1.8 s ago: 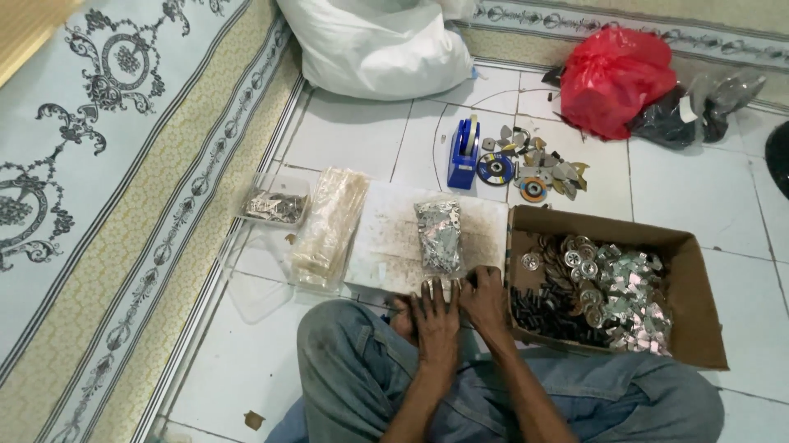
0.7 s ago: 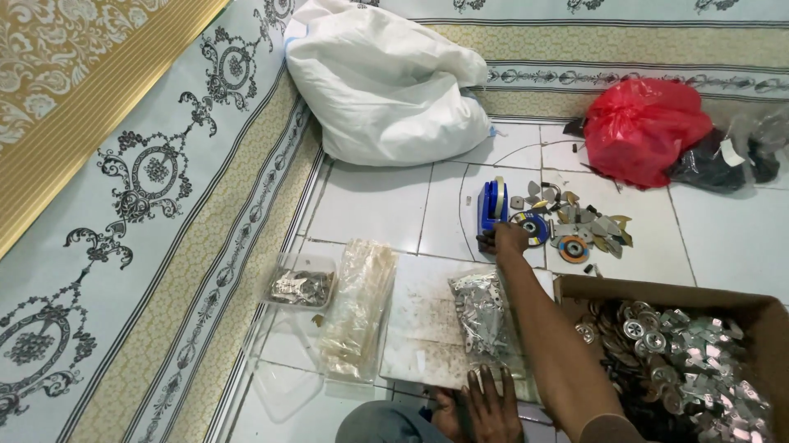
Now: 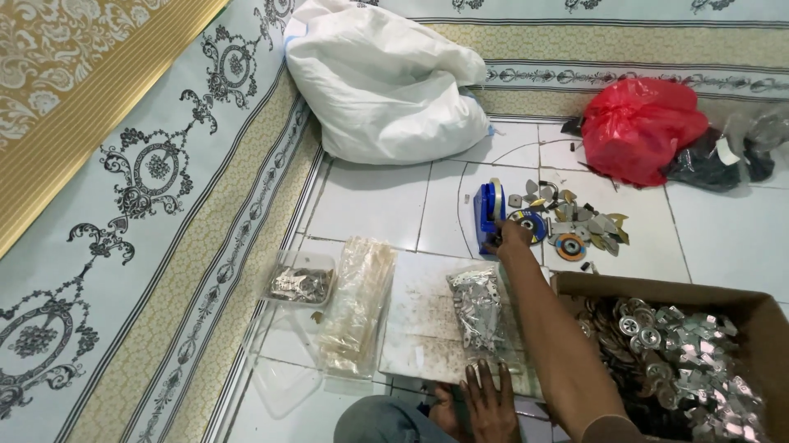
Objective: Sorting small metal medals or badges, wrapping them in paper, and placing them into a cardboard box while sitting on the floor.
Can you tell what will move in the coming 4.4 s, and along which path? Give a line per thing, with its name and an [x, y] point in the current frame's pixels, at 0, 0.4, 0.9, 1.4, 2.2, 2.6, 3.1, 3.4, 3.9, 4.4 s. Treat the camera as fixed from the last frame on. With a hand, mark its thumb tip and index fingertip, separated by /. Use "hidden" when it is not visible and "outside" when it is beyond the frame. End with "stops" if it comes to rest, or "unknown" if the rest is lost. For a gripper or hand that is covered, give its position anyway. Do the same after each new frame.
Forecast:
left hand: [507, 389]/[504, 365] [508, 395]/[505, 363] [506, 395]/[502, 360] [500, 402]/[501, 359] [506, 398]/[500, 357] [504, 400]/[497, 359] [502, 396]/[498, 355] [502, 397]/[500, 353] [501, 390]/[491, 354] [499, 393]/[493, 352]
right hand: [500, 218]/[502, 221] [501, 222]/[507, 227] [500, 227]/[501, 226] [499, 233]/[499, 230] [500, 237]/[497, 231] [494, 237]/[497, 234] [502, 248]/[500, 243] [512, 314]/[504, 306] [514, 333]/[503, 350] [500, 330]/[496, 351]

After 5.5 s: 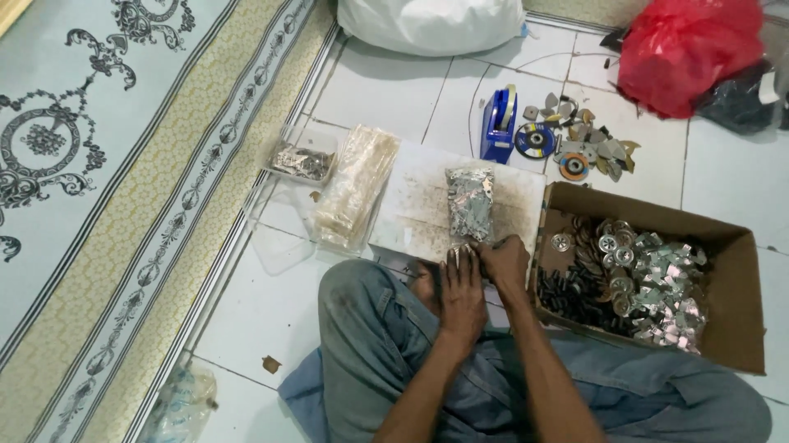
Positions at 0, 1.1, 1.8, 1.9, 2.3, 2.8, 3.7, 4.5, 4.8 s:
clear plastic bag of small metal pieces: [471, 208] [471, 204] [460, 217] [462, 215] [478, 227] [496, 231] [480, 232] [487, 225] [481, 234]
left hand: [478, 285]/[475, 252] [455, 235]/[453, 237] [456, 250]/[452, 250] [455, 248]/[451, 250] [456, 206]/[444, 191] [471, 218]/[450, 217] [448, 222]/[461, 204] [464, 214]/[446, 227] [466, 216]/[449, 225]
right hand: [483, 245]/[495, 259] [488, 263]/[497, 236] [466, 245]/[453, 224] [464, 247]/[450, 223] [508, 269]/[502, 222] [525, 255]/[547, 241] [521, 249]/[503, 233] [532, 213]/[531, 211] [503, 233]/[518, 241]

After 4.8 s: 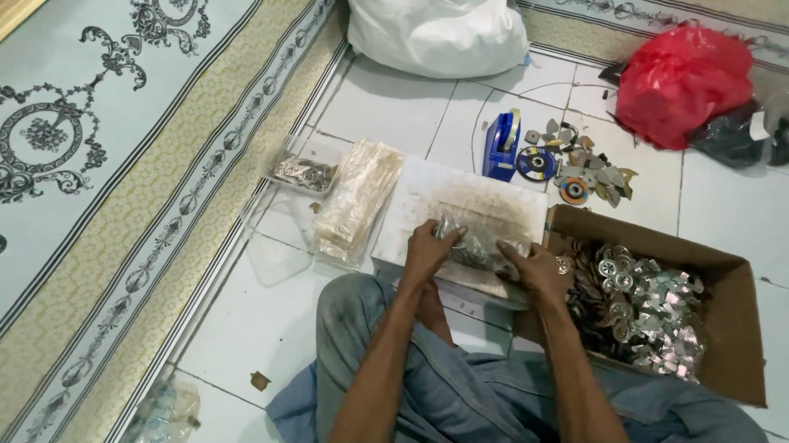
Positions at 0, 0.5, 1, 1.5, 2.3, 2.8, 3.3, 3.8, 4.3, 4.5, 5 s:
clear plastic bag of small metal pieces: [478, 249] [479, 252] [373, 211] [304, 171] [290, 155] [319, 158] stops
left hand: [464, 230]/[447, 239] [472, 237]/[452, 232] [345, 198]/[337, 194] [278, 161]/[265, 150] [330, 173]/[324, 155] [557, 221]/[560, 212] [560, 292]/[558, 296] [560, 293]/[560, 292] [580, 299]/[576, 305] [563, 305]/[567, 298] [576, 298]/[573, 296]
right hand: [500, 249]/[514, 257] [505, 258]/[512, 265] [406, 211]/[408, 210] [331, 177]/[345, 169] [362, 182]/[360, 167] [636, 250]/[646, 237] [590, 294]/[598, 292] [598, 288]/[600, 278] [601, 294]/[606, 281] [594, 288]/[604, 275] [589, 285]/[595, 277]

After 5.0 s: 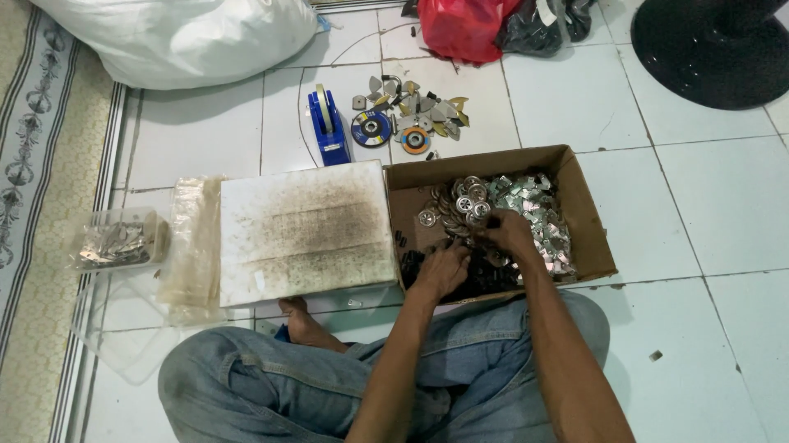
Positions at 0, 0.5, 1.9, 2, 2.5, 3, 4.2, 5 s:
handful of round silver medals: hidden hidden hidden hidden hidden [468, 224] [323, 213] [316, 209]
left hand: [466, 260]/[466, 256] [462, 232]/[466, 235] [457, 224]/[449, 216] [457, 219]/[450, 213] [445, 229]/[440, 218] [451, 223]/[446, 216] [303, 225]/[297, 211] [303, 233]/[285, 209]
right hand: [478, 237]/[483, 225] [481, 221]/[488, 211] [475, 223]/[469, 209] [476, 225]/[469, 213] [474, 231]/[466, 217] [479, 220]/[486, 212] [310, 231]/[315, 195] [311, 223]/[315, 201]

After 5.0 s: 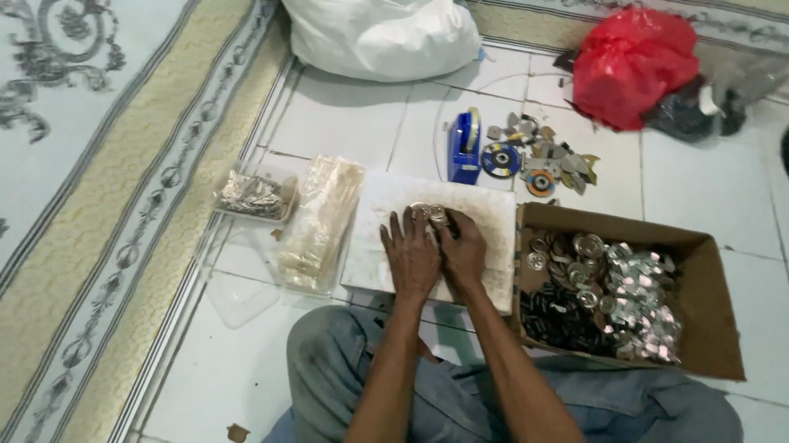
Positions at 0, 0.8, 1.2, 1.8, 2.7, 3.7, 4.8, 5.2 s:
handful of round silver medals: [433, 217] [436, 211] [437, 201] stops
handful of round silver medals: hidden hidden hidden hidden [560, 266] [591, 265] [457, 205] [467, 220]
left hand: [429, 236]/[421, 209] [447, 222]/[437, 199] [551, 275]/[556, 265] [554, 261]/[554, 263] [554, 252]/[547, 256] [603, 252]/[580, 251] [451, 207]/[446, 189] [450, 209]/[437, 191]
right hand: [438, 229]/[447, 210] [562, 249]/[561, 236] [577, 280]/[586, 264] [565, 278]/[579, 254] [559, 273]/[576, 252] [589, 273]/[596, 257] [463, 219]/[464, 189] [480, 232]/[478, 209]

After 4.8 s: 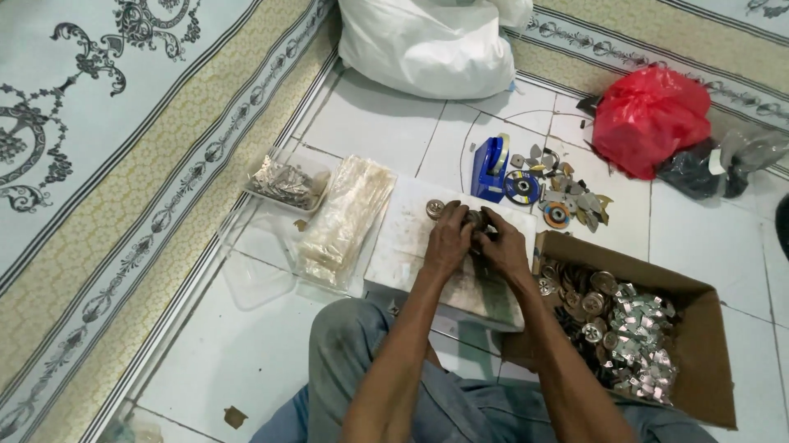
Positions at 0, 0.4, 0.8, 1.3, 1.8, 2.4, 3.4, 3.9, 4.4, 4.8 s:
handful of round silver medals: [476, 223] [483, 238] [484, 238] [472, 233] stops
left hand: [471, 223]/[468, 206] [469, 225]/[459, 206] [480, 231]/[463, 198] [598, 280]/[606, 262] [580, 338]/[585, 328] [580, 307]/[580, 299] [583, 309]/[577, 299] [573, 304]/[569, 296] [585, 294]/[579, 293] [587, 293]/[575, 289]
right hand: [480, 236]/[485, 209] [494, 252]/[495, 230] [502, 253]/[500, 234] [608, 321]/[608, 316] [607, 322]/[607, 313] [605, 326]/[595, 302] [615, 324]/[607, 318] [617, 329]/[611, 321] [609, 307]/[608, 300] [614, 299]/[612, 299]

